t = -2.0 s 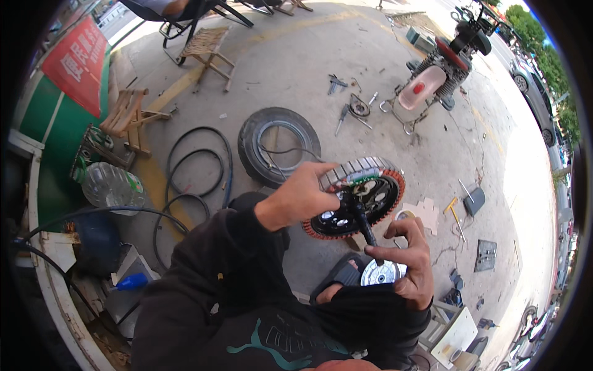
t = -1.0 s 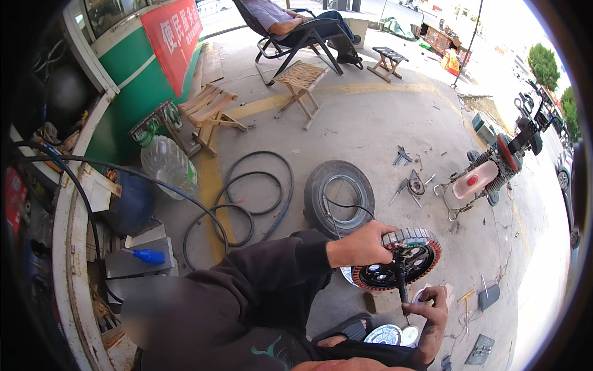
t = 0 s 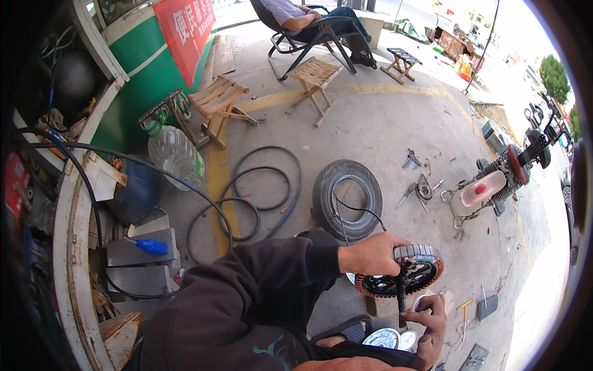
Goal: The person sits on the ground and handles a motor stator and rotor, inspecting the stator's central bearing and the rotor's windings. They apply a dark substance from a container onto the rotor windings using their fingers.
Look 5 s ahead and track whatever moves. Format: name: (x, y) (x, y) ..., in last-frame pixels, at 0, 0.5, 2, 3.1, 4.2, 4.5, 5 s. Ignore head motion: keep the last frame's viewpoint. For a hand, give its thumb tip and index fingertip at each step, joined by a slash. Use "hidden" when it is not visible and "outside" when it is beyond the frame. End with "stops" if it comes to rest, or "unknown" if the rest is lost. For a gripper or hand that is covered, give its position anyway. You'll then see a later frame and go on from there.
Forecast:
motor stator with copper windings and axle: (402, 271) (400, 269) (424, 218) (357, 168) (389, 199) (395, 196) (411, 199)
left hand: (396, 270)/(410, 253) (394, 270)/(409, 253) (396, 223)/(408, 210) (319, 179)/(342, 173) (357, 208)/(371, 190) (367, 218)/(381, 197) (387, 233)/(417, 224)
right hand: (421, 337)/(405, 318) (415, 336)/(400, 317) (502, 309)/(501, 279) (413, 326)/(423, 316) (449, 302)/(455, 296) (485, 278)/(493, 257) (410, 283)/(439, 235)

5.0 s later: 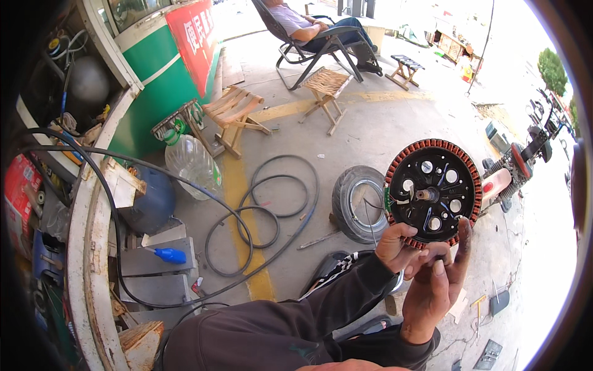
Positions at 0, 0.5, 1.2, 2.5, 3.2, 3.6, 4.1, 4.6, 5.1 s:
left hand: (414, 225)/(438, 216) (415, 228)/(441, 224) (405, 233)/(409, 255) (405, 240)/(416, 244) (403, 239)/(417, 241) (405, 238)/(420, 238) (403, 235)/(420, 231) stops
right hand: (444, 260)/(461, 221) (446, 255)/(456, 223) (435, 271)/(435, 226) (419, 270)/(436, 232) (387, 261)/(432, 223) (383, 260)/(424, 222) (379, 259)/(425, 222) (384, 256)/(427, 215) (389, 256)/(422, 218)

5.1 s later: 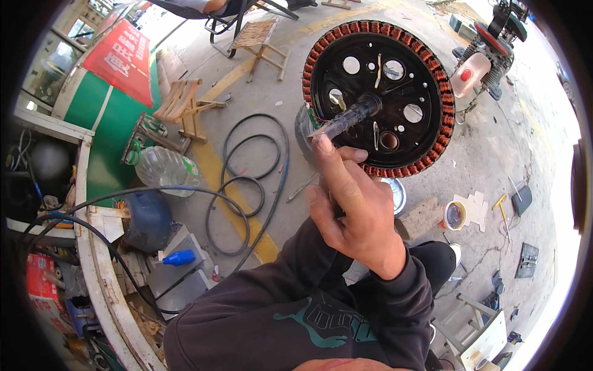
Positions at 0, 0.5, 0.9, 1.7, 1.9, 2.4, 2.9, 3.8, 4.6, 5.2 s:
motor stator with copper windings and axle: (378, 98) (372, 97) (378, 99) (393, 105) (397, 104) (399, 109) (400, 113) (397, 116) (425, 138) (423, 155)
left hand: (351, 159)/(373, 141) (349, 161)/(373, 139) (353, 165)/(379, 141) (368, 169)/(382, 131) (374, 156)/(393, 124) (382, 159)/(392, 127) (386, 157)/(390, 125) (379, 154)/(385, 125) (423, 131)/(423, 129) (428, 146)/(426, 147)
right hand: (323, 190)/(325, 129) (302, 193)/(344, 124) (327, 181)/(374, 116) (361, 236)/(392, 138) (370, 221)/(412, 139) (354, 205)/(408, 140) (379, 196)/(424, 143) (482, 213)/(441, 144) (511, 243)/(518, 232) (522, 256)/(527, 260)

